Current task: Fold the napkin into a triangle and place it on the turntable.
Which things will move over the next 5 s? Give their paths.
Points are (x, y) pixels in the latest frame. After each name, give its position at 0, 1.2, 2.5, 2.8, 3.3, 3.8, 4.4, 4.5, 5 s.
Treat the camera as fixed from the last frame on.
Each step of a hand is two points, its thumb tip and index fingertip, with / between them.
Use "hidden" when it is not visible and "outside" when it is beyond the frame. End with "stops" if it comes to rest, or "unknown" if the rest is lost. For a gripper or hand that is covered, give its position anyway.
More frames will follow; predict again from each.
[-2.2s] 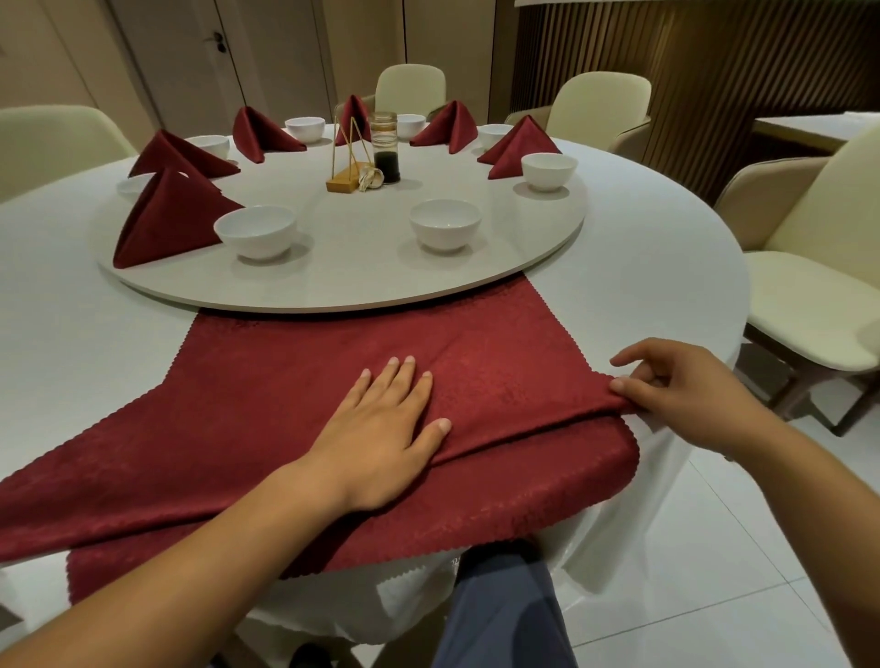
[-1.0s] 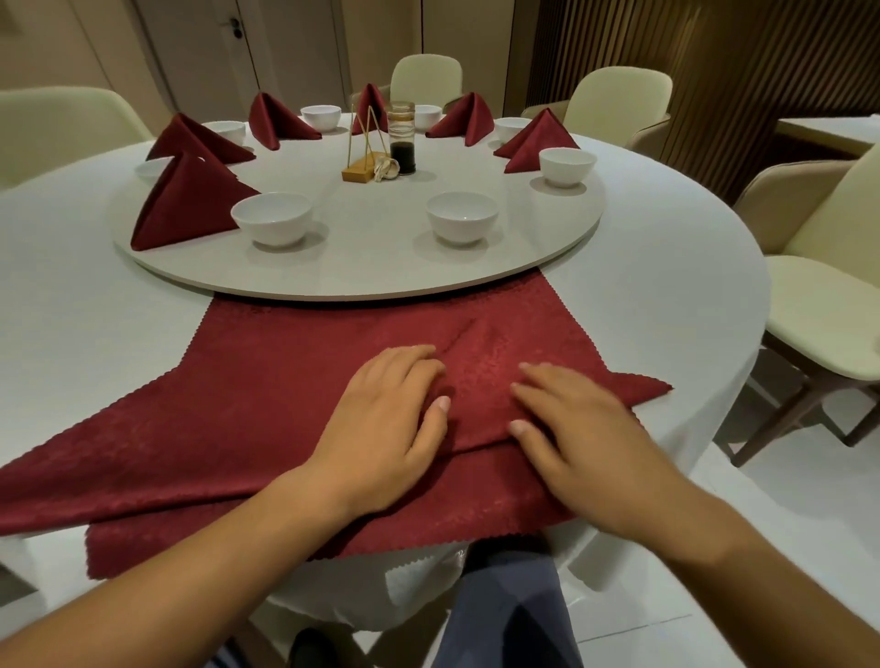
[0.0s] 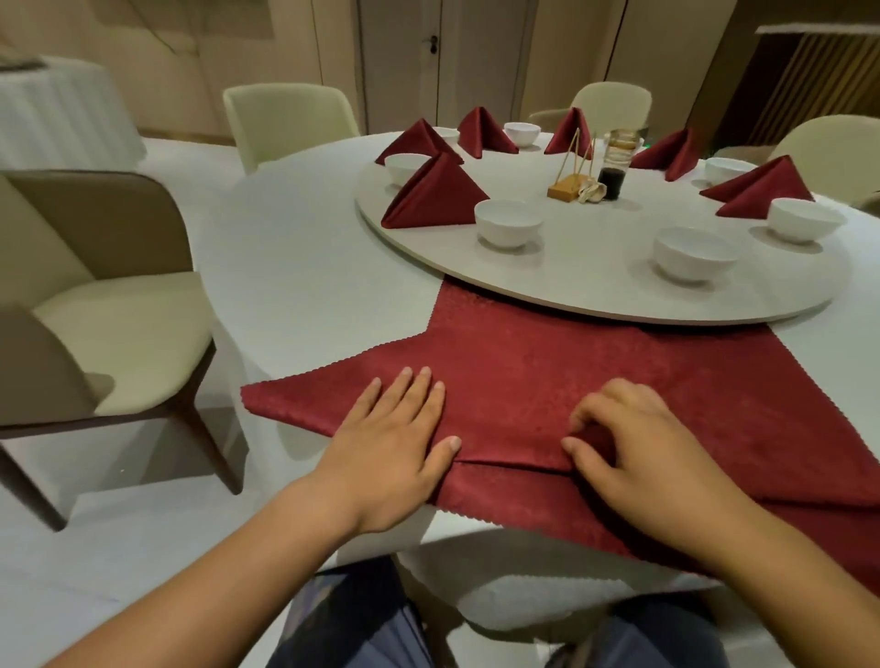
red cloth napkin: (536, 406) (535, 393) (623, 415) (621, 415) (618, 420) (622, 426) (627, 423) (625, 422) (635, 438)
left hand: (456, 433)/(445, 369) (361, 422)/(377, 411) (520, 350)/(502, 323) (505, 345)/(503, 322) (504, 328)/(510, 323) (509, 330)/(516, 327) (553, 476)/(557, 416) (556, 477)/(558, 415) (560, 477)/(571, 434)
right hand: (563, 445)/(570, 439) (436, 428)/(443, 437) (568, 452)/(599, 443) (576, 437)/(593, 429) (565, 439)/(582, 431) (575, 443)/(561, 434) (573, 456)/(564, 445) (573, 468)/(569, 452) (620, 557)/(615, 539)

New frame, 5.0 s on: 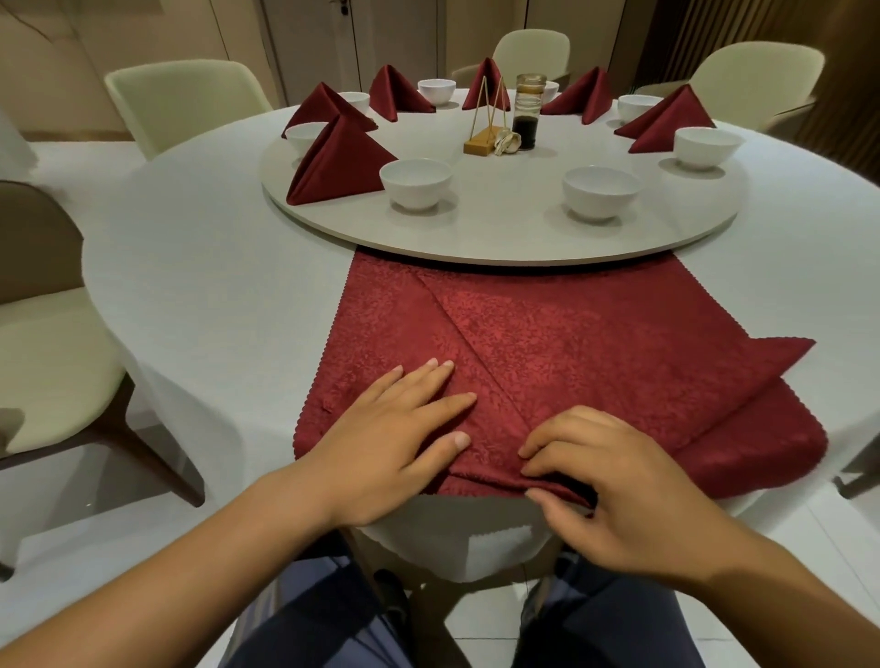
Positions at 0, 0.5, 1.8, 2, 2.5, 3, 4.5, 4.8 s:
left hand: (465, 429)/(482, 385) (506, 462)/(513, 447) (379, 403)/(364, 367) (365, 418)/(363, 376) (357, 400)/(358, 385) (344, 385)/(363, 382) (330, 377)/(357, 373) (333, 379)/(366, 372)
right hand: (529, 494)/(525, 478) (545, 490)/(529, 459) (504, 432)/(508, 405) (505, 415)/(511, 392) (503, 412)/(504, 385) (518, 425)/(513, 394) (560, 501)/(549, 475) (552, 521)/(537, 477)

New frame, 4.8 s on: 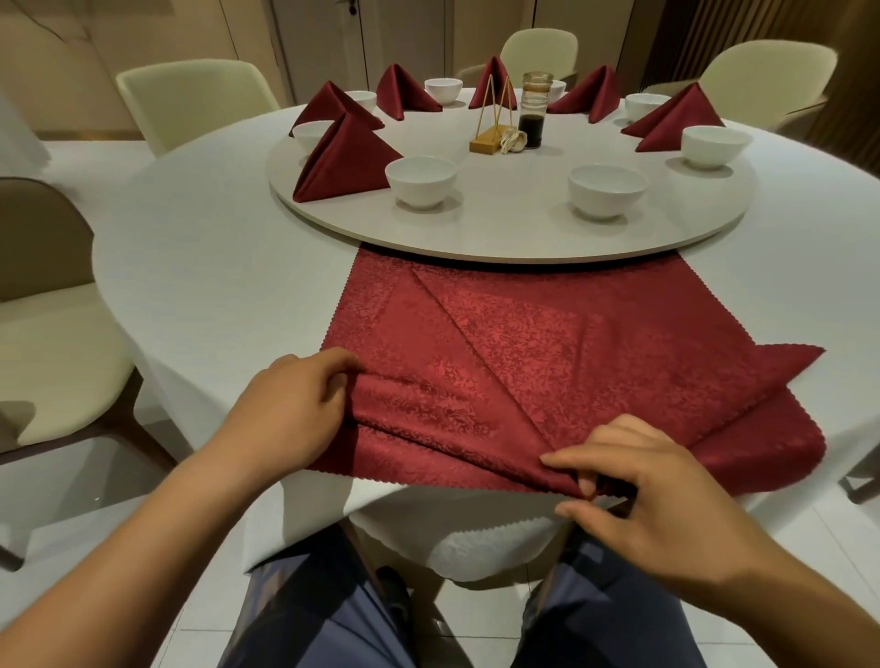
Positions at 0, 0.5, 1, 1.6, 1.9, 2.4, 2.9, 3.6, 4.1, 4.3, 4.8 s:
red cloth napkin: (536, 381) (537, 376) (534, 378) (527, 367) (519, 370) (502, 372) (455, 357) (443, 361) (448, 358) (447, 358) (453, 353)
left hand: (337, 372)/(369, 366) (508, 500)/(535, 458) (384, 430)/(414, 411) (498, 457)/(514, 427) (463, 439)/(489, 422) (462, 426)/(469, 443) (496, 486)/(481, 431) (499, 479)/(487, 363) (498, 480)/(490, 367) (494, 452)/(487, 366) (495, 494)/(507, 381)
right hand: (552, 514)/(538, 471) (562, 477)/(554, 474) (565, 466)/(566, 470) (529, 445)/(528, 449) (581, 461)/(574, 441) (665, 383)/(645, 381) (472, 336)/(474, 305) (418, 305)/(429, 295) (441, 292)/(434, 286) (424, 295)/(416, 281) (544, 302)/(570, 312)

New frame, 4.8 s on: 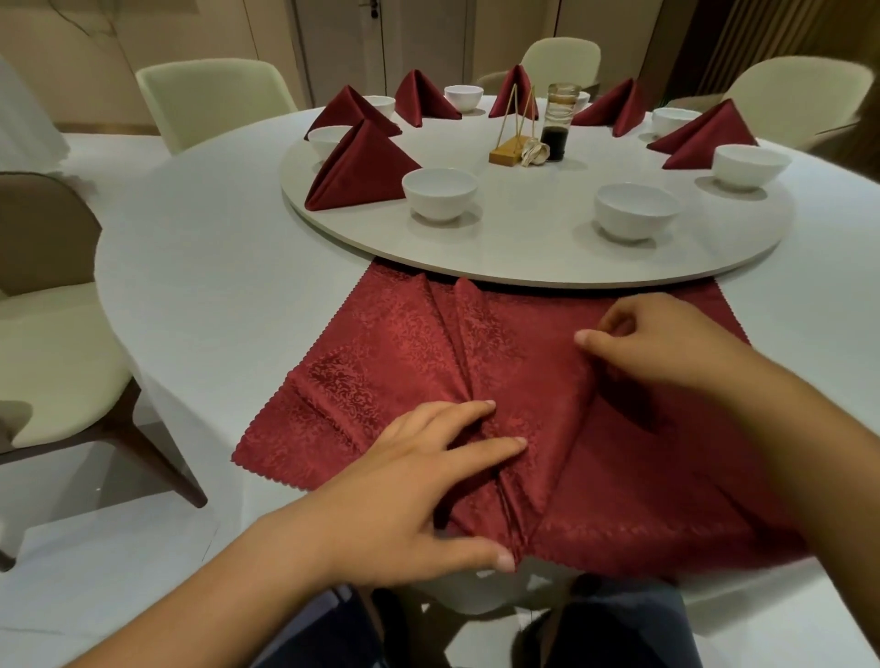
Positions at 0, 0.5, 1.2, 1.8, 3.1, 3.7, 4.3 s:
red cloth napkin: (470, 390) (489, 392) (545, 413) (537, 416) (537, 421) (548, 420) (546, 420)
left hand: (516, 565)/(532, 429) (486, 507)/(533, 475) (540, 512)/(580, 459) (561, 478)/(569, 402) (563, 478)/(556, 394) (560, 547)/(558, 390) (568, 540)/(561, 378)
right hand: (571, 335)/(599, 347) (597, 346)/(632, 344) (658, 401)/(680, 402) (541, 324)/(533, 309) (555, 367)/(546, 337) (580, 508)/(567, 409) (634, 417)/(610, 363)

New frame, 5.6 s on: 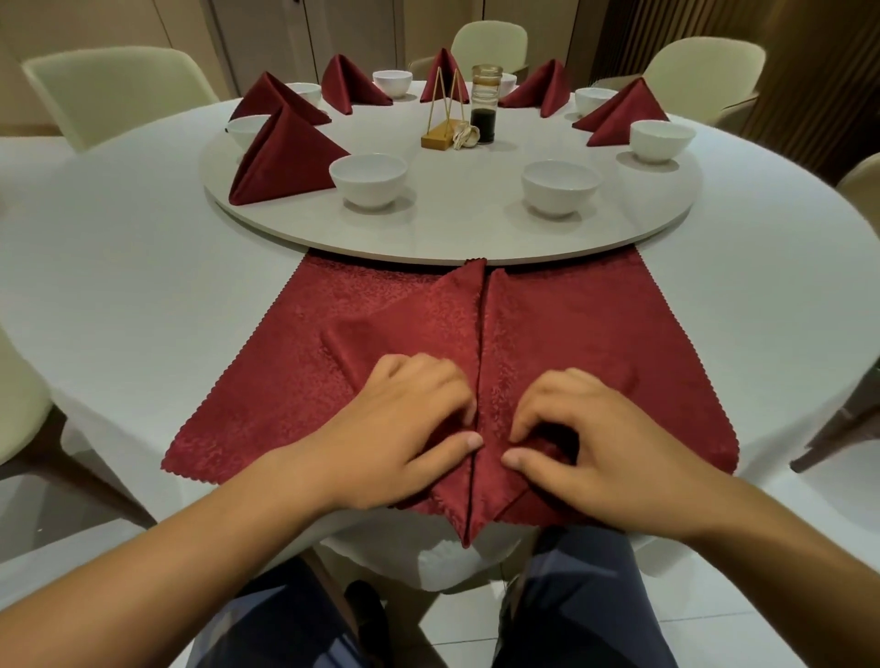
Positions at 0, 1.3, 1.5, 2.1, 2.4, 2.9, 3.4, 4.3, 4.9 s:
red cloth napkin: (478, 386) (478, 380) (476, 388) (485, 402) (469, 382) (477, 363) (475, 357) (484, 390) (469, 394)
left hand: (485, 434)/(472, 418) (448, 484)/(466, 435) (415, 426)/(452, 397) (428, 350)/(426, 363) (393, 334)/(388, 319) (408, 322)/(423, 316) (422, 428)/(432, 392) (421, 444)/(422, 421) (374, 434)/(397, 415)
right hand: (503, 459)/(510, 447) (516, 453)/(503, 454) (539, 405)/(525, 402) (549, 345)/(538, 360) (540, 326)/(524, 305) (530, 304)/(520, 300) (542, 434)/(524, 407) (535, 448)/(546, 446) (538, 454)/(543, 450)

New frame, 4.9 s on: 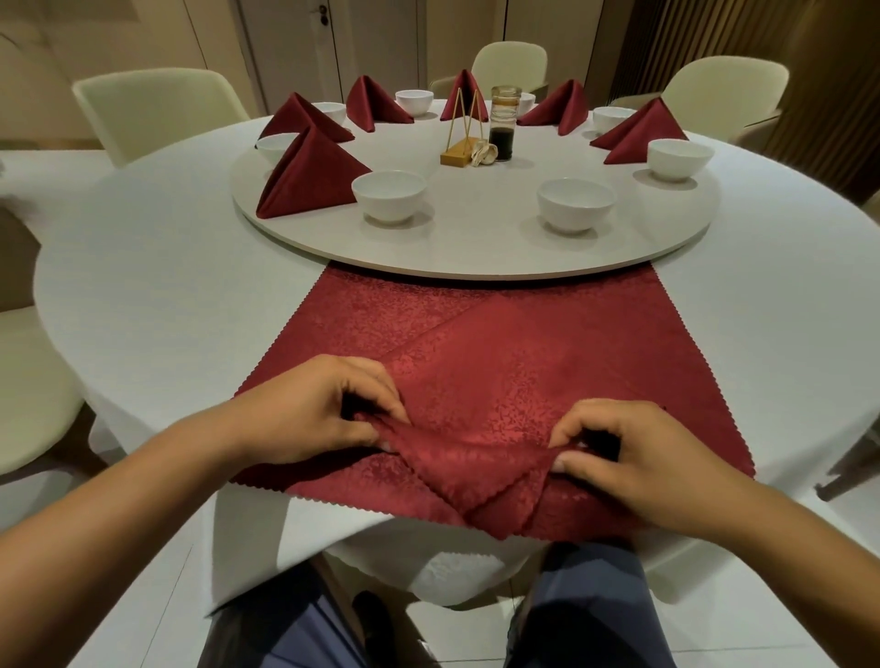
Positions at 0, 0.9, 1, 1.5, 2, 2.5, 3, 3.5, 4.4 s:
red cloth napkin: (481, 406) (488, 375) (490, 373) (485, 366) (482, 374) (489, 397) (492, 396) (491, 397) (501, 401)
left hand: (388, 442)/(411, 425) (413, 407)/(408, 387) (418, 396)/(405, 386) (421, 298)/(398, 346) (422, 373)/(413, 340) (433, 364)/(400, 373) (452, 374)/(468, 358) (485, 405)/(487, 335) (511, 435)/(507, 363)
right hand: (549, 468)/(554, 464) (536, 423)/(534, 381) (540, 423)/(536, 379) (522, 380)/(530, 369) (517, 379)/(541, 374) (521, 383)/(563, 382) (522, 381)/(545, 367) (523, 377)/(517, 368) (602, 467)/(571, 389)

